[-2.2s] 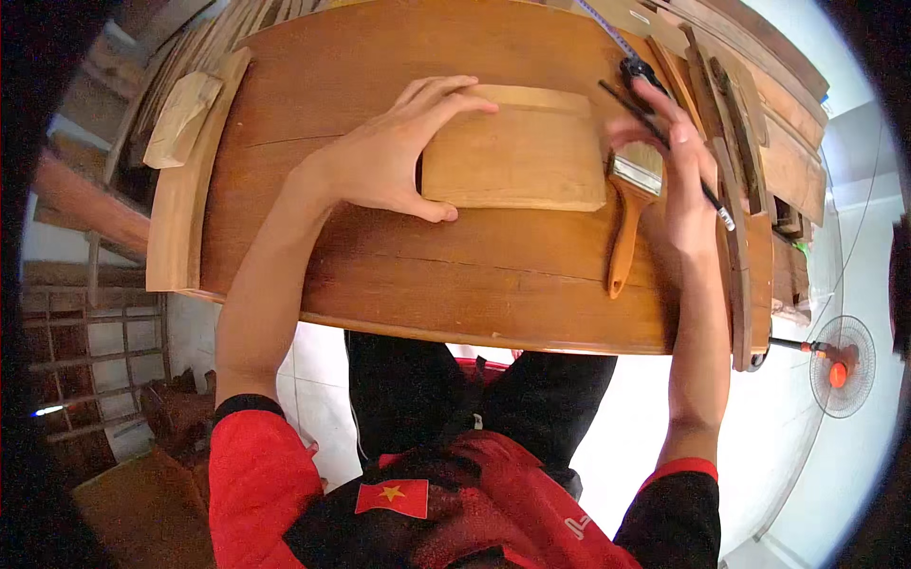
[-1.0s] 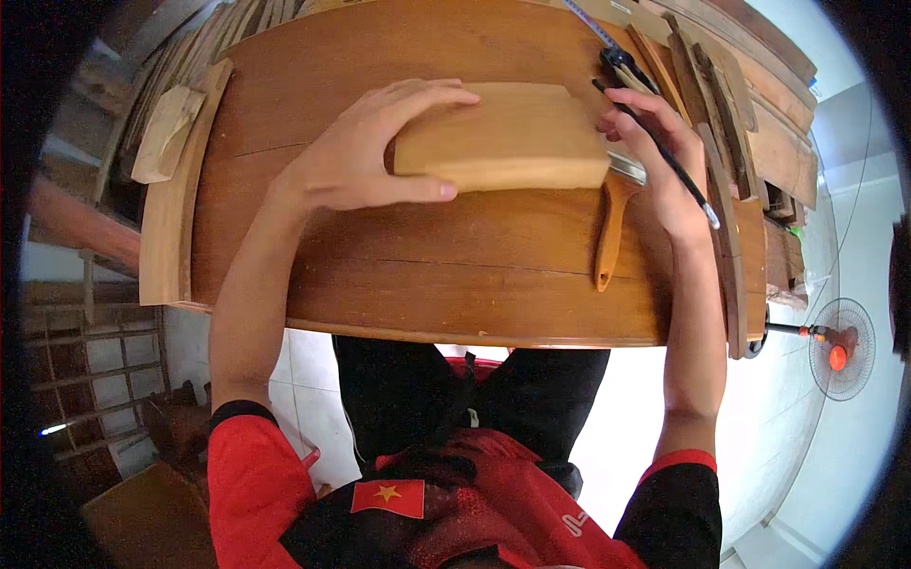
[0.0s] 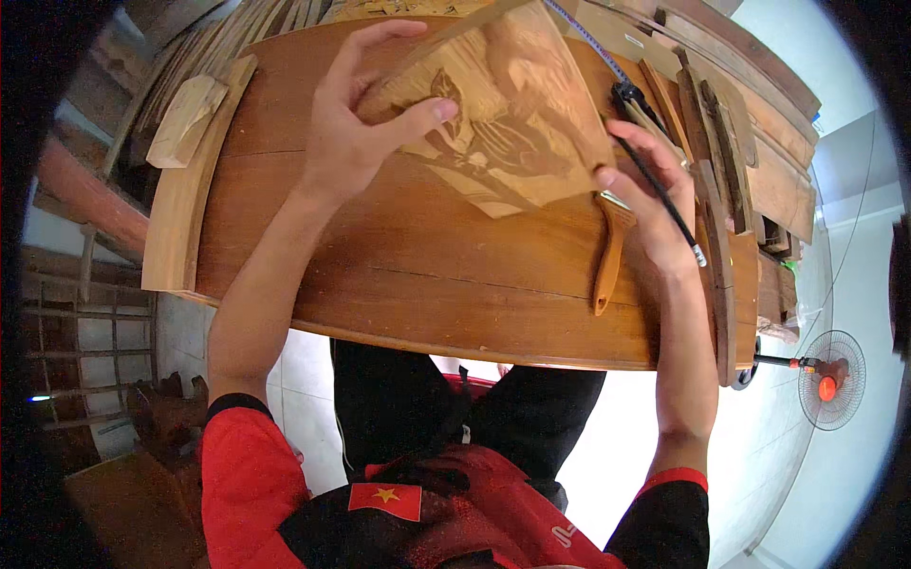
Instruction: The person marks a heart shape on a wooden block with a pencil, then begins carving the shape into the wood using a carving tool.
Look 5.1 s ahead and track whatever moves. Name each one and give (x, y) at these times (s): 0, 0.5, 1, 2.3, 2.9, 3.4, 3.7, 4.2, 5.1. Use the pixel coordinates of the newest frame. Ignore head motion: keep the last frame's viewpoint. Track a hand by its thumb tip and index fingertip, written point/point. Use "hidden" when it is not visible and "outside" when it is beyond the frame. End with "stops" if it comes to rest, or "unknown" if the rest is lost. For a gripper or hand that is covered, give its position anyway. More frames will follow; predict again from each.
flat wooden block: (491, 114) (548, 203) (531, 187) (495, 192) (485, 201) (468, 198) (469, 198) (466, 183) (469, 192)
black pencil: (660, 192) (616, 165) (633, 179) (586, 195) (613, 214) (589, 233) (575, 231) (575, 235) (568, 235)
left hand: (454, 105)/(422, 29) (498, 231)/(540, 195) (490, 272)/(543, 169) (449, 186)/(441, 135) (441, 218)/(455, 132) (453, 179)/(469, 121) (467, 174)/(469, 125) (474, 178)/(475, 119) (467, 181)/(472, 124)
right hand: (594, 176)/(606, 128) (586, 179)/(592, 131) (596, 163)/(599, 133) (554, 225)/(552, 148) (603, 183)/(568, 187) (525, 249)/(524, 230) (526, 247)/(521, 223) (527, 251)/(523, 230) (523, 251)/(521, 232)

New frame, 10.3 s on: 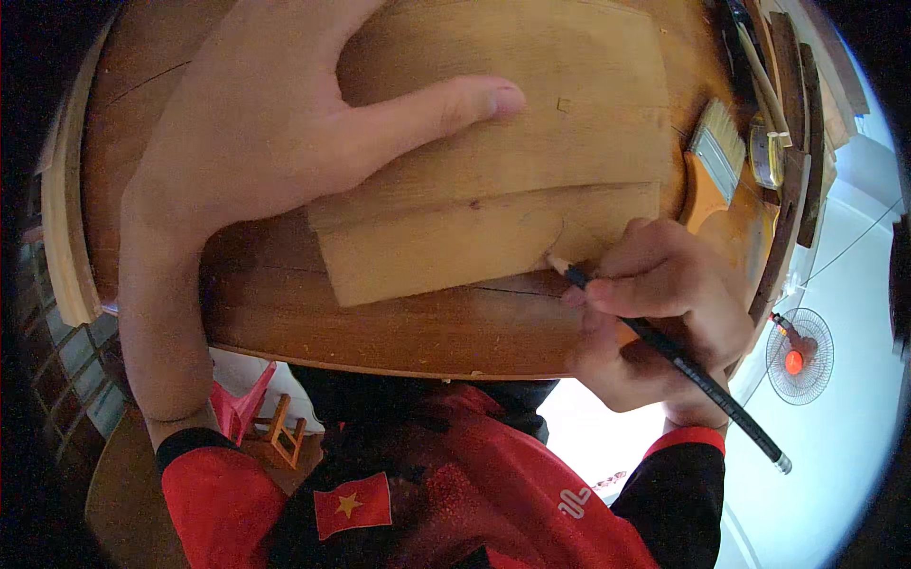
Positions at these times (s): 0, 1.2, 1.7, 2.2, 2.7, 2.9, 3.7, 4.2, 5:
flat wooden block: hidden (496, 149) (491, 150) (482, 153) (482, 151) (476, 155) (474, 159) (473, 158) (493, 150)
black pencil: (673, 357) (697, 296) (691, 289) (673, 286) (657, 300) (651, 302) (752, 240) (688, 289) (683, 284)
right hand: (582, 302)/(601, 304) (585, 254)/(595, 250) (579, 245)/(588, 245) (569, 251)/(567, 243) (561, 261)/(557, 257) (554, 263)/(553, 260) (729, 200)/(690, 142) (586, 254)/(579, 249) (581, 259)/(577, 248)

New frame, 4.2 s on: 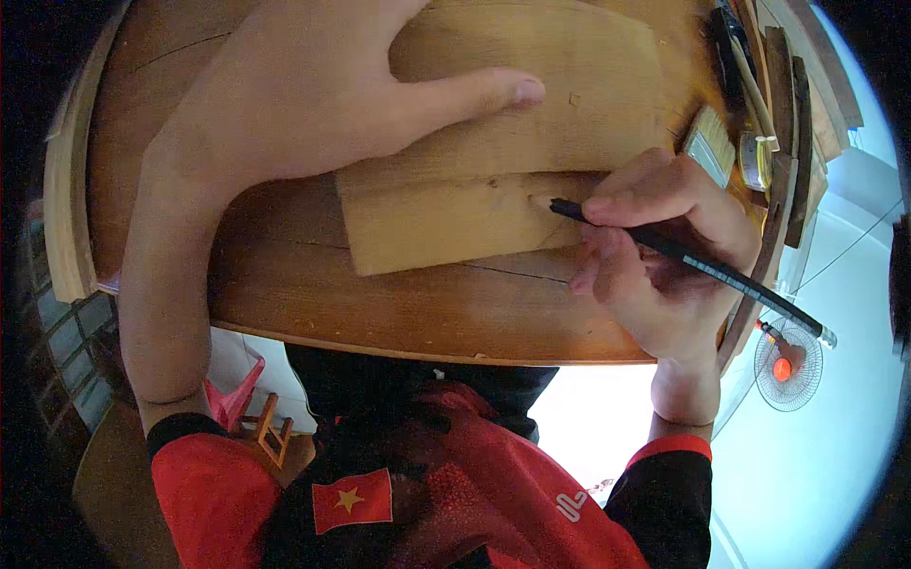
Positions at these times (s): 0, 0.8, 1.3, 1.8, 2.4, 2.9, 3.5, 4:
flat wooden block: (503, 135) (523, 127) stops
black pencil: (689, 257) (685, 252) (678, 263) (707, 251) (686, 253) (692, 251) (694, 248) (696, 240)
left hand: (526, 94)/outside (559, 87)/outside unknown
right hand: (598, 227)/(594, 219) (594, 231)/(593, 217) (597, 237)/(590, 224) (621, 226)/(622, 215) (605, 224)/(603, 213) (607, 236)/(601, 221) (613, 249)/(605, 224) (619, 244)/(612, 231)

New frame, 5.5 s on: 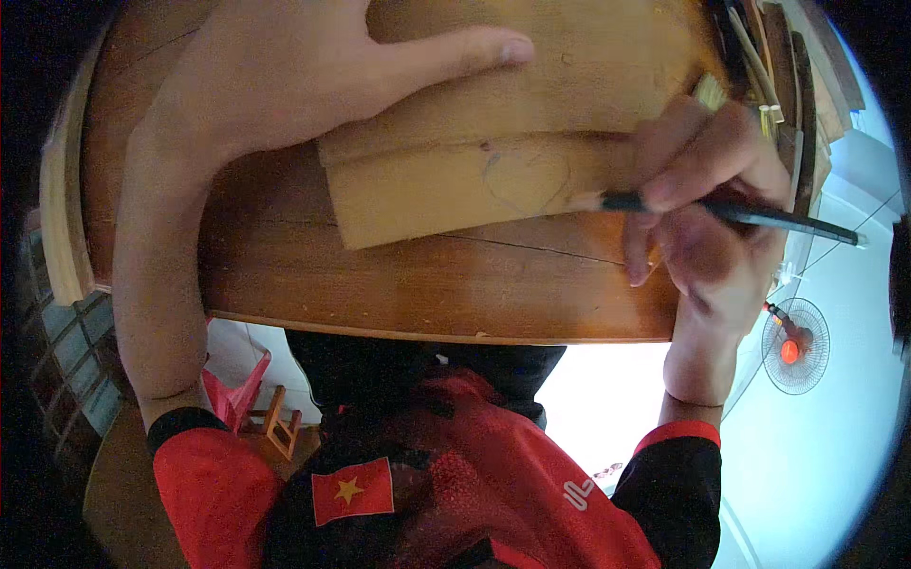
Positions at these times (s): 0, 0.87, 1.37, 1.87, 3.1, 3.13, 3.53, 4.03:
flat wooden block: (492, 100) (458, 167) (452, 159) (446, 165) (470, 162) (477, 163) (525, 206) (522, 121)
black pencil: (723, 211) (624, 276) (613, 280) (614, 276) (796, 252) (810, 245) (797, 235) (716, 178)
left hand: (513, 61)/outside (495, 177)/(530, 20) (501, 160)/(525, 18) (503, 192)/(541, 28) (478, 114)/(505, 17) (474, 113)/(499, 22) (488, 213)/(543, 73) (465, 147)/outside
right hand: (664, 213)/(660, 196) (545, 249)/(526, 243) (539, 258)/(520, 249) (539, 253)/(522, 246) (716, 148)/(719, 124) (737, 136)/(738, 110) (745, 123)/(744, 98) (693, 130)/(707, 78)

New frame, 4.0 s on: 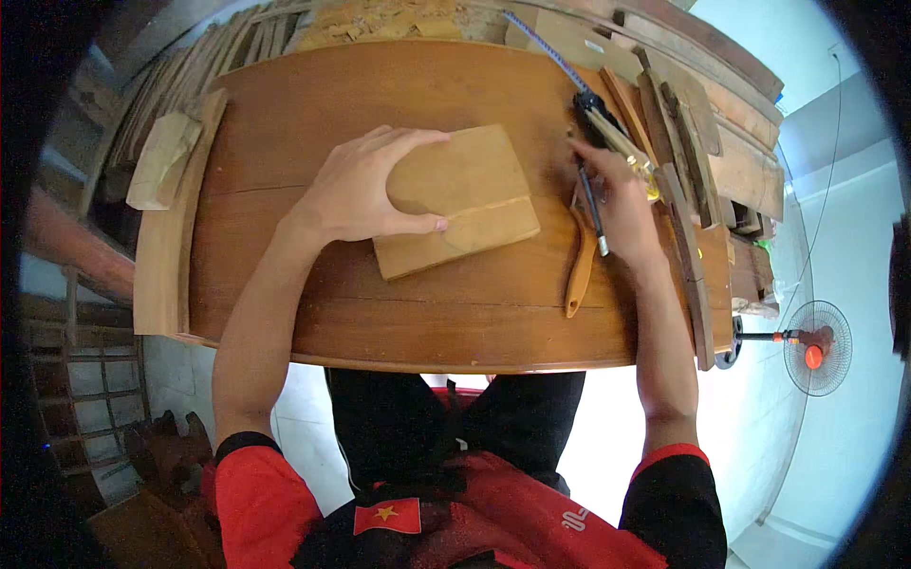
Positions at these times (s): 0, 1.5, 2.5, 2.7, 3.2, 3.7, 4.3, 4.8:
flat wooden block: (454, 198) (436, 185) (433, 195) (425, 205) stops
black pencil: (589, 196) (520, 211) stops
carving tool with pale wooden handle: (615, 138) (615, 138) (598, 132) (555, 159) (493, 175) (486, 156) (486, 162) (485, 163)
left hand: (432, 222)/(444, 137) (412, 208)/(430, 123) (415, 214)/(421, 138) (427, 200)/(437, 136) (457, 196)/(470, 175) (446, 195)/(459, 159) (445, 197)/(463, 170) (445, 198)/(460, 170)
right hand: (586, 184)/(577, 144) (645, 145)/(647, 136) (651, 147)/(650, 125) (612, 162)/(608, 136) (498, 189)/(485, 140) (468, 179)/(465, 147) (471, 183)/(466, 153) (470, 184)/(469, 160)

